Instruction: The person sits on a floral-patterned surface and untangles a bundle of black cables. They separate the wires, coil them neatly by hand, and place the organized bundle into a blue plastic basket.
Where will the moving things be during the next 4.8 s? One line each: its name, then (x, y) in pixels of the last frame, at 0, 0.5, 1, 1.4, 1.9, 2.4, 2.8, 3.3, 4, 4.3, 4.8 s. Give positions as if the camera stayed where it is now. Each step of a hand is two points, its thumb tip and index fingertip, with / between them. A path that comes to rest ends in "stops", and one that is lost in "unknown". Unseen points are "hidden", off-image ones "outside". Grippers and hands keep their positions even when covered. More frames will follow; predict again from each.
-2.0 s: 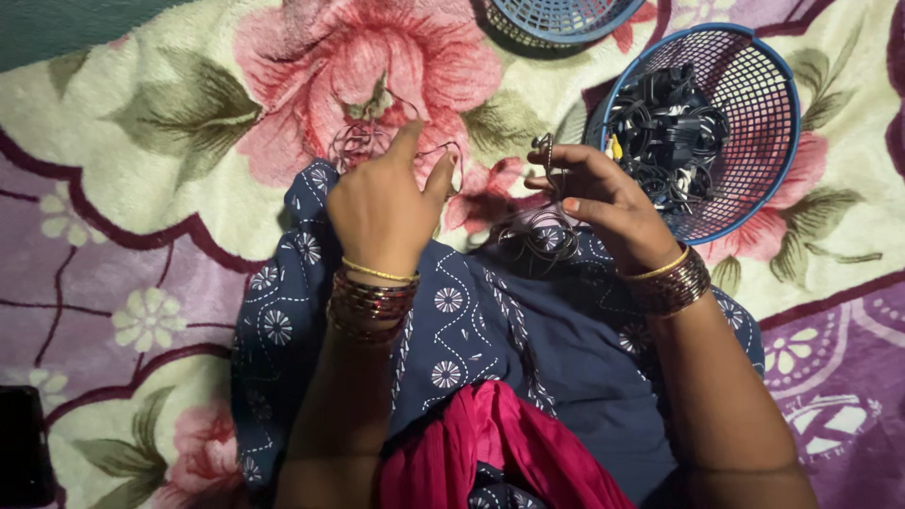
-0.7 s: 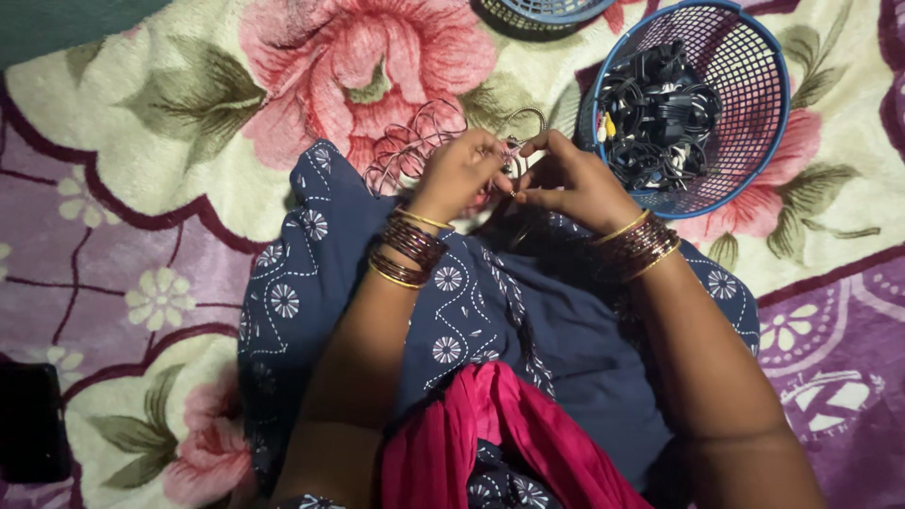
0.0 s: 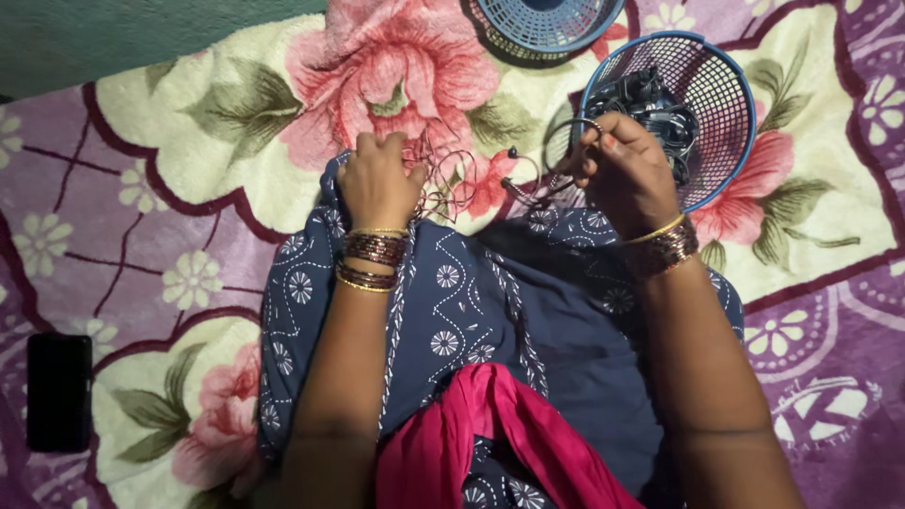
black braided earphone cable: (554, 158) (521, 185) (478, 147) (464, 177) (481, 196) (518, 158) (506, 161) (499, 162) (486, 173) (499, 176) (492, 177)
thin pink earphone cable: (436, 175) (422, 134) stops
left hand: (420, 169)/(399, 141) (474, 163)/(476, 152) (343, 124)/(367, 129) (408, 129)/(443, 137) (432, 150)/(473, 143) (511, 184)/(520, 178) (512, 189)/(502, 182) (465, 151)/(475, 160) (470, 152)/(472, 157) (505, 170)/(504, 173) (476, 149)/(481, 149)
right hand: (607, 138)/(591, 140) (554, 177)/(557, 178) (612, 144)/(622, 156) (543, 168)/(551, 138) (486, 236)/(487, 207) (551, 161)/(540, 160) (529, 176)/(530, 167) (542, 165)/(539, 167) (506, 197)/(505, 205) (508, 192)/(514, 189) (530, 206)/(531, 213)

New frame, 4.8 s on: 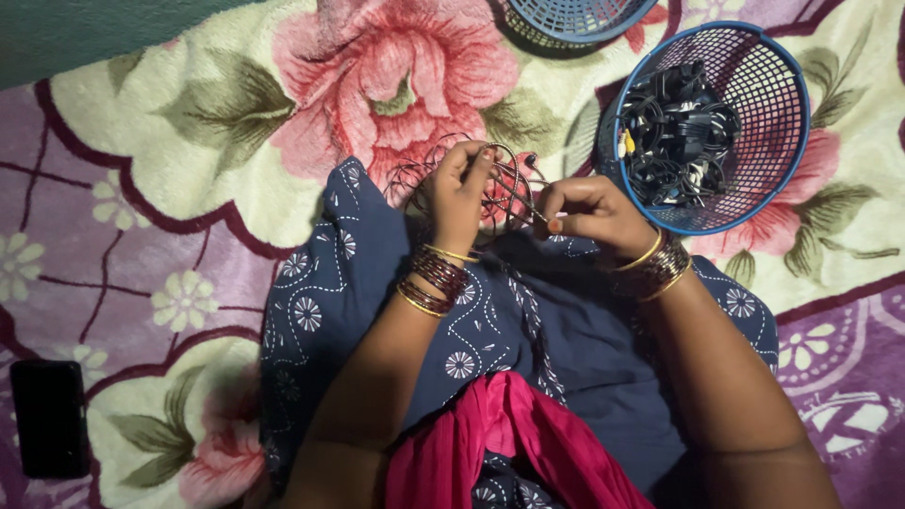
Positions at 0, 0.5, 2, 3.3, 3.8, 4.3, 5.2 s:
black braided earphone cable: (509, 187) (525, 184) (520, 190) (522, 177) (522, 177) (535, 177) (517, 199)
left hand: (490, 152)/(495, 151) (524, 174)/(526, 177) (533, 194)/(531, 203) (492, 165)/(519, 174) (491, 173)/(495, 165) (496, 170)/(522, 195) (508, 181)/(529, 175)
right hand: (554, 227)/(554, 233) (527, 202)/(543, 181) (585, 156)/(600, 117) (547, 191)/(559, 166) (578, 173)/(574, 178) (607, 172)/(595, 167) (540, 201)/(549, 196)

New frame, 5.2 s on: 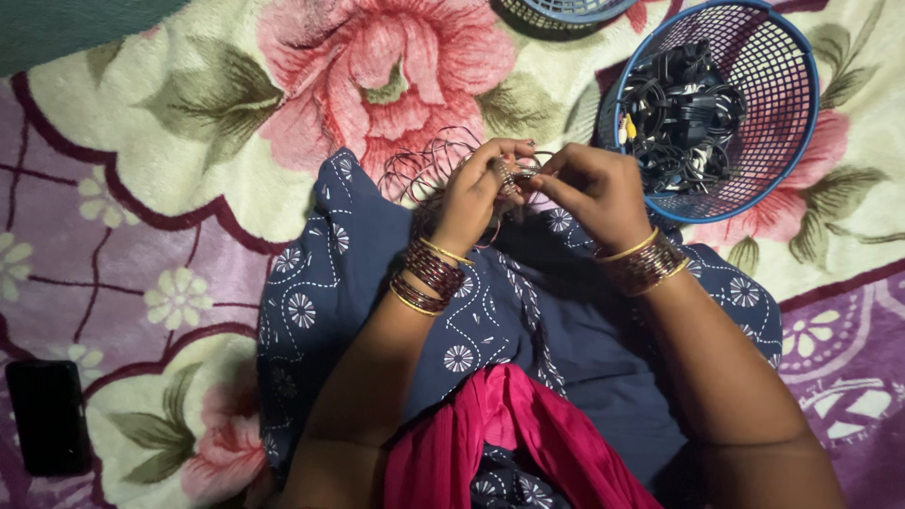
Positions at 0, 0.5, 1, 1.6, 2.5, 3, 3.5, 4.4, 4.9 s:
black braided earphone cable: (515, 178) (523, 161) (518, 157) (514, 158) (509, 172) (525, 117) (491, 129) (520, 161) (493, 182)
left hand: (505, 160)/(527, 151) (495, 155)/(512, 157) (512, 168)/(525, 168) (499, 164)/(510, 151) (480, 150)/(501, 150) (338, 139)/(364, 108) (304, 130)/(325, 84) (494, 181)/(506, 170) (401, 206)/(419, 210)
right hand: (539, 180)/(549, 175) (667, 97)/(666, 110) (558, 164)/(545, 141) (542, 176)/(535, 153) (544, 174)/(546, 176) (778, 112)/(741, 111) (762, 117)/(733, 107) (540, 160)/(556, 124) (552, 159)/(562, 150)

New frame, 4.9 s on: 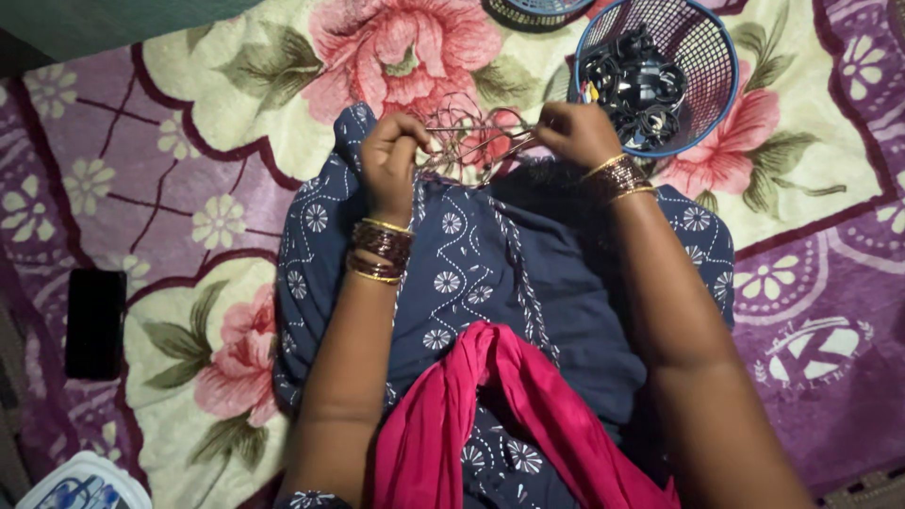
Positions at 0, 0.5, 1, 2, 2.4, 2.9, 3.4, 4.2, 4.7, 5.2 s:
black braided earphone cable: (488, 136) (511, 126) (527, 143) (508, 154) (516, 151) (540, 148) (516, 161) (506, 172) (508, 159) (518, 128)
left hand: (413, 135)/(427, 134) (383, 158)/(395, 152) (491, 154)/(495, 148) (486, 139)/(503, 130) (480, 156)/(482, 145) (490, 199)/(482, 182) (482, 168)/(482, 170) (474, 138)/(498, 126) (397, 124)/(405, 106) (394, 129)/(393, 120)
right hand: (539, 132)/(547, 127) (635, 63)/(619, 80) (593, 128)/(592, 80) (508, 203)/(503, 199) (570, 148)/(570, 143) (587, 131)/(585, 122) (542, 164)/(547, 138) (525, 197)/(526, 207) (589, 176)/(579, 196) (647, 118)/(638, 134)

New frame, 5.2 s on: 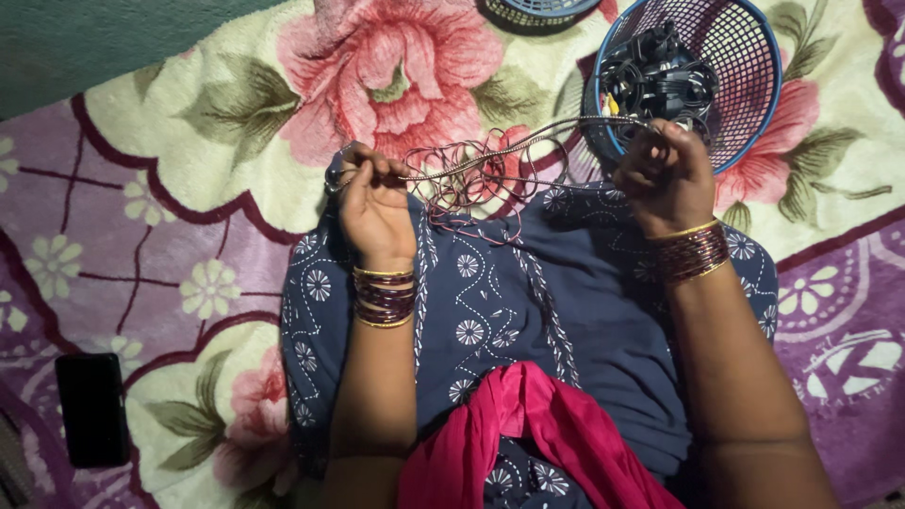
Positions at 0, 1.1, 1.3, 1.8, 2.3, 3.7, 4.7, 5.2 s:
black braided earphone cable: (516, 153) (551, 191) (552, 192) (547, 190) (539, 184) (533, 196) (527, 192) (546, 169)
left hand: (368, 166)/(366, 155) (531, 222)/(549, 207) (526, 215)/(545, 209) (527, 225)/(530, 212) (509, 201)/(510, 192) (519, 207)/(518, 206) (493, 197)/(507, 196) (494, 194)/(505, 204)
right hand: (673, 126)/(662, 147) (598, 149)/(593, 173) (595, 150)/(591, 174) (593, 149)/(587, 169) (589, 154)/(587, 177) (551, 197)/(545, 196) (565, 208)/(546, 160) (632, 132)/(623, 142)

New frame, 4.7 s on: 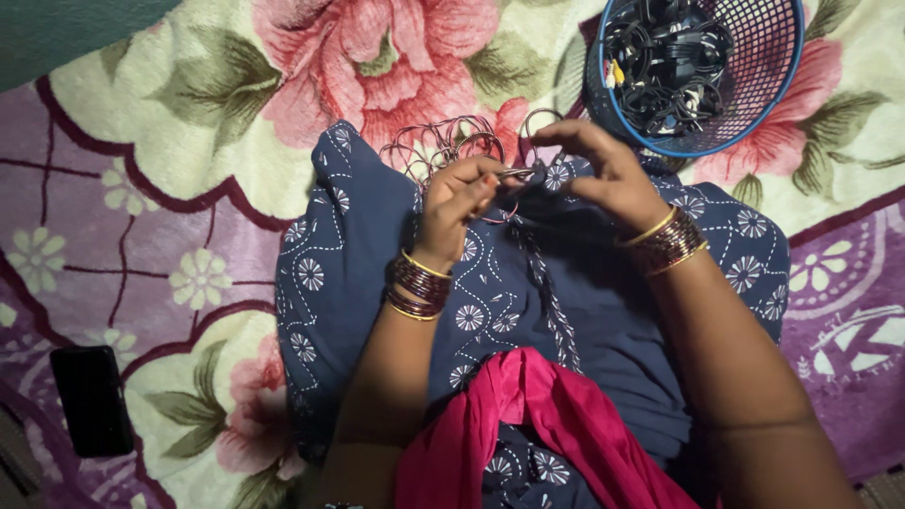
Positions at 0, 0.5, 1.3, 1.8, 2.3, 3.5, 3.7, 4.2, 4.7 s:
black braided earphone cable: (523, 171) (543, 146) (541, 131) (534, 129) (572, 217) (523, 192) (483, 191) (479, 214) (527, 201)
left hand: (487, 177)/(502, 175) (488, 173)/(500, 183) (397, 180)/(407, 188) (344, 177)/(361, 199) (441, 337)/(448, 341) (505, 215)/(524, 230) (449, 188)/(473, 193) (453, 166)/(454, 147) (510, 207)/(524, 225)
right hand: (563, 187)/(543, 136) (636, 104)/(625, 115) (726, 82)/(714, 91) (726, 85)/(714, 96) (734, 84)/(723, 93) (524, 211)/(511, 193) (521, 212)/(513, 222) (499, 263)/(516, 253) (550, 198)/(555, 203)

